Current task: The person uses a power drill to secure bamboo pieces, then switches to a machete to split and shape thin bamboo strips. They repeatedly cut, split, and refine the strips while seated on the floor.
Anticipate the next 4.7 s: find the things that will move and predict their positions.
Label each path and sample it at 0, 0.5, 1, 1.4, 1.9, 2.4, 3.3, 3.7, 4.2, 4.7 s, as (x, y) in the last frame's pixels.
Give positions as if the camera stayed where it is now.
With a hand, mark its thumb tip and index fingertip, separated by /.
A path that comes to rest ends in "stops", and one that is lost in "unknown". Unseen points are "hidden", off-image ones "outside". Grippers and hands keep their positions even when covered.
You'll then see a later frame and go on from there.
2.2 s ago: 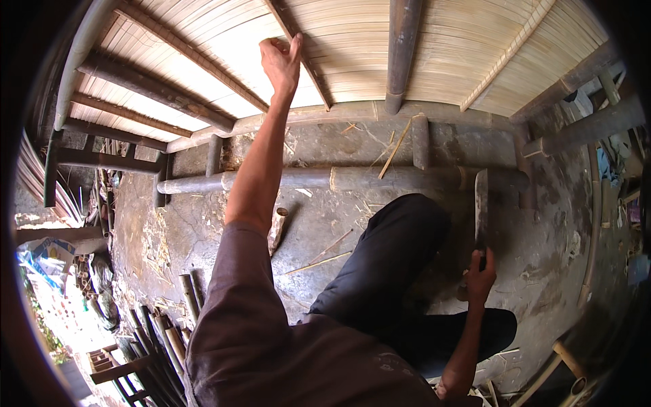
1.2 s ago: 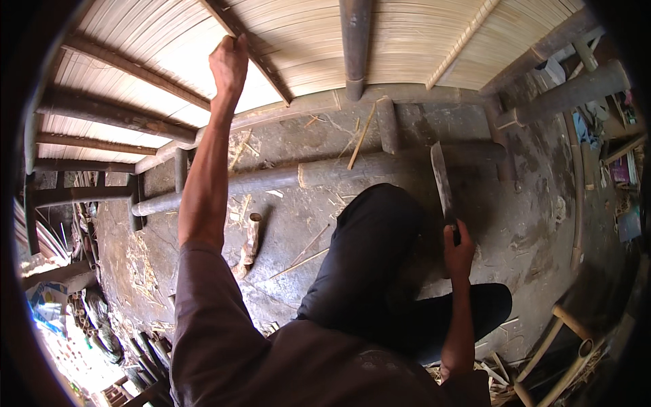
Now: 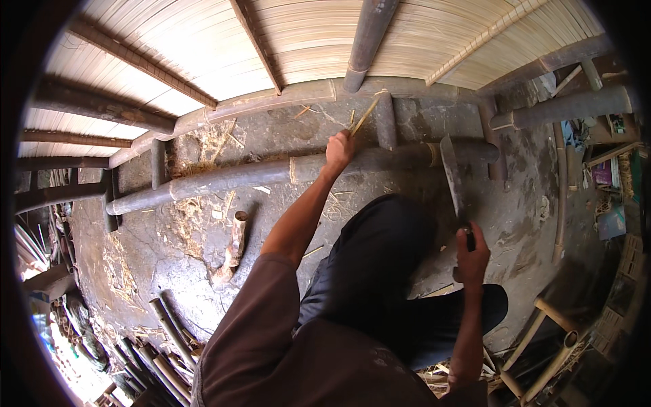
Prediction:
machete with black handle: (455, 188) (444, 141) (288, 165) (279, 109) (291, 124) (302, 140) (373, 124) (332, 95) (317, 83) (345, 71)
short thin yellow bamboo stick: (363, 117) (319, 132) (284, 175) (279, 219) (268, 227) (267, 240) (267, 86) (270, 90) (274, 86) (258, 88)
left hand: (356, 139)/(349, 136) (322, 155)/(327, 158) (290, 189)/(294, 178) (283, 240)/(283, 225) (283, 253)/(286, 236) (276, 236)/(269, 218) (275, 78)/(271, 76) (280, 80)/(278, 83) (281, 80)/(277, 79) (272, 82)/(268, 83)
right hand: (462, 233)/(471, 223) (475, 181)/(477, 159) (334, 166)/(335, 153) (310, 136)/(311, 126) (326, 134)/(330, 129) (336, 158)/(342, 153) (389, 163)/(393, 166) (349, 130)/(351, 103) (337, 101)/(344, 87) (361, 98)/(364, 78)

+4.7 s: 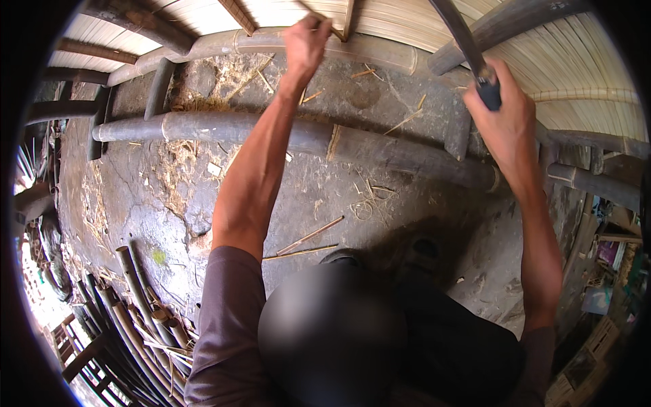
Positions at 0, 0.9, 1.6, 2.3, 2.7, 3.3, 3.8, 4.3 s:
machete with black handle: (465, 43) (356, 188) (392, 204) (396, 197) (389, 184) (376, 165) (407, 110) (380, 233)
short thin yellow bamboo stick: (320, 18) (274, 324) hidden hidden hidden hidden hidden hidden
short pale bamboo stick: hidden (300, 300) hidden hidden hidden (261, 261) (255, 275) (219, 325)
long thin yellowish bamboo splint: (300, 252) (300, 252) (300, 252) (300, 252) (293, 256) (236, 315) stops
thin brown bamboo splint: (310, 235) (310, 235) (310, 235) (310, 235) (306, 233) (271, 340) stops
left hand: (340, 20)/(332, 21) (281, 309)/(272, 302) outside (301, 241)/(295, 215) (301, 254)/(300, 243) (278, 286)/(281, 282) (280, 288)/(277, 286) (249, 348)/(254, 327)
right hand: (472, 87)/(483, 64) (404, 212)/(402, 192) (415, 248)/(420, 229) (424, 238)/(426, 220) (418, 226)/(418, 207) (420, 197)/(415, 177) (455, 160)/(449, 132) (407, 253)/(365, 209)

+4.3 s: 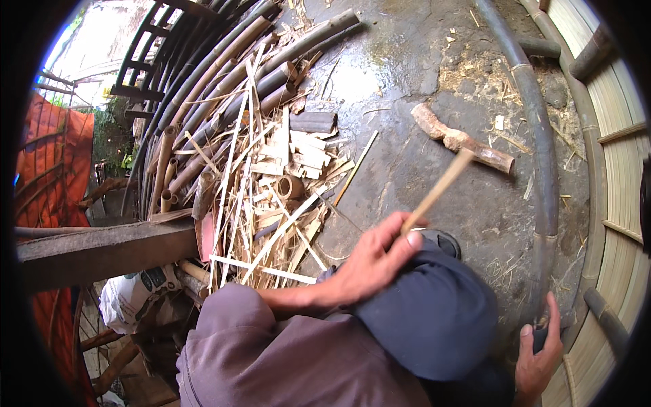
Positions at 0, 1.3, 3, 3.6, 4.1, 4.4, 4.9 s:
machete with black handle: (544, 310) (544, 245) (541, 258) (544, 254) (567, 233) (594, 235) (572, 246)
short pale bamboo stick: (437, 191) (415, 225) stops
wide flat bamboo strip: hidden (273, 126) (273, 126) (278, 107) (345, 98) (517, 159) (556, 221)
left hand: (414, 229)/(415, 218) (264, 164)/(263, 171) (322, 170)/(318, 162) (306, 131)/(302, 126) (334, 75)/(372, 73) (438, 73)/(484, 80) (530, 167)/(536, 191)
right hand: (536, 331)/(557, 297) (538, 306)/(551, 286) (533, 314)/(549, 296) (535, 315)/(551, 294) (552, 297)/(569, 274) (559, 285)/(578, 256) (533, 288)/(566, 258)

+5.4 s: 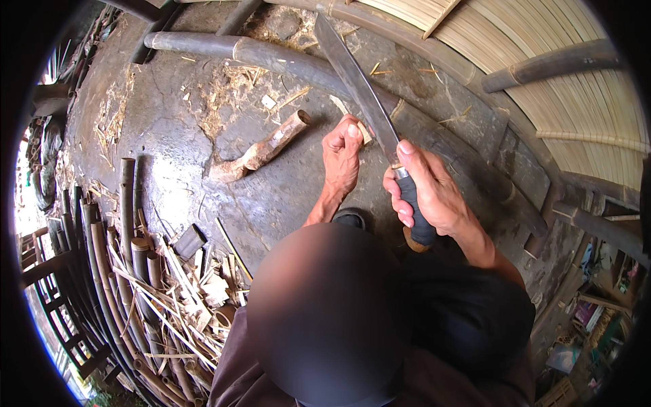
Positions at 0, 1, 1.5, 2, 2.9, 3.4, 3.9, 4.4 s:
machete with black handle: (368, 112) (378, 117) (376, 111) (379, 101) (406, 103) (387, 96) (334, 115) (314, 140)
wide flat bamboo strip: (360, 130) (376, 131) (380, 128) (383, 121) (400, 119) (394, 123) (359, 150) (346, 158)
left hand: (355, 123)/(357, 145) (370, 122)/(365, 144) (371, 120)/(366, 143) (374, 117)/(368, 138) (399, 116)/(386, 131) (393, 120)/(385, 136) (333, 145)/(335, 128) (345, 151)/(347, 155)
right hand: (403, 141)/(395, 173) (408, 142)/(400, 170) (404, 151)/(385, 135) (406, 150)/(388, 130) (426, 149)/(407, 144) (418, 147)/(400, 124) (376, 161)/(364, 143) (363, 200)/(360, 152)

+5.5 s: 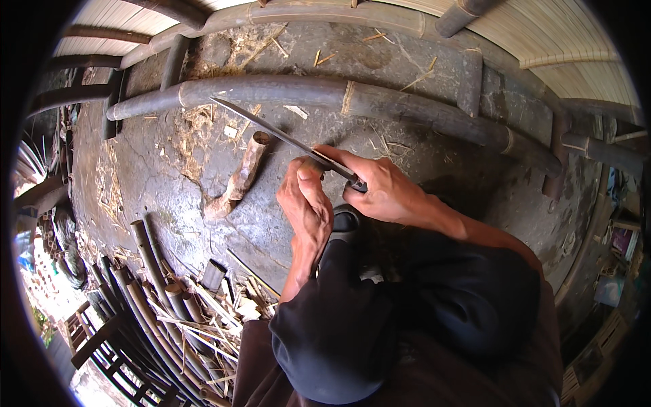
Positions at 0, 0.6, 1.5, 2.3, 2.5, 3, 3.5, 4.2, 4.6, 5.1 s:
machete with black handle: (287, 140) (292, 138) (298, 137) (316, 136) (309, 143) (292, 151) (290, 151) (290, 152) (293, 157) (297, 162)
wide flat bamboo strip: (321, 163) (323, 161) (319, 156) (311, 114) (294, 115) (297, 171) (299, 171) (292, 183) (301, 188) (302, 192)
left hand: (305, 168)/(316, 163) (308, 168)/(321, 163) (334, 159)/(311, 144) (324, 110)/(307, 105) (318, 108)/(303, 107) (308, 149)/(294, 157) (300, 154)/(284, 164) (276, 170)/(271, 179) (283, 182)/(277, 192) (279, 176)/(282, 191)
right hand: (347, 189)/(323, 149) (355, 186)/(327, 144) (347, 180)/(332, 153) (342, 168)/(347, 173) (336, 172)/(342, 177) (336, 180)/(341, 180) (333, 182)/(340, 178) (329, 179)/(332, 169) (331, 190)/(335, 183) (327, 197)/(330, 195)

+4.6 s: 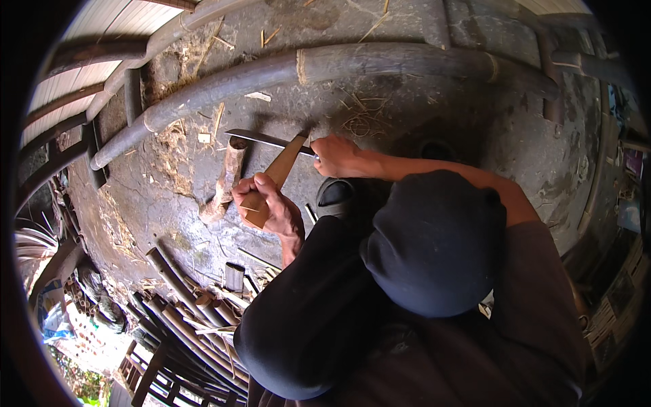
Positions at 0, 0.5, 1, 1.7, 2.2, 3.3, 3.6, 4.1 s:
machete with black handle: (271, 141) (276, 145) (282, 139) (273, 133) (284, 122) (337, 137) (353, 123) (360, 125)
wide flat bamboo strip: (277, 173) (279, 176) (287, 169) (288, 161) (275, 145) (249, 136) (239, 147) (267, 162)
left hand: (256, 173)/(255, 184) (250, 169)/(259, 182) (265, 168)/(267, 182) (271, 151)/(271, 165) (254, 129)/(258, 144) (206, 118)/(220, 132) (161, 177)/(171, 174) (198, 159)/(222, 136)
right hand: (318, 162)/(321, 155) (315, 171)/(319, 168) (322, 159)/(328, 155) (325, 158)/(329, 153) (322, 145)/(327, 144) (380, 156)/(385, 153) (379, 127)/(380, 107) (315, 159)/(324, 172)

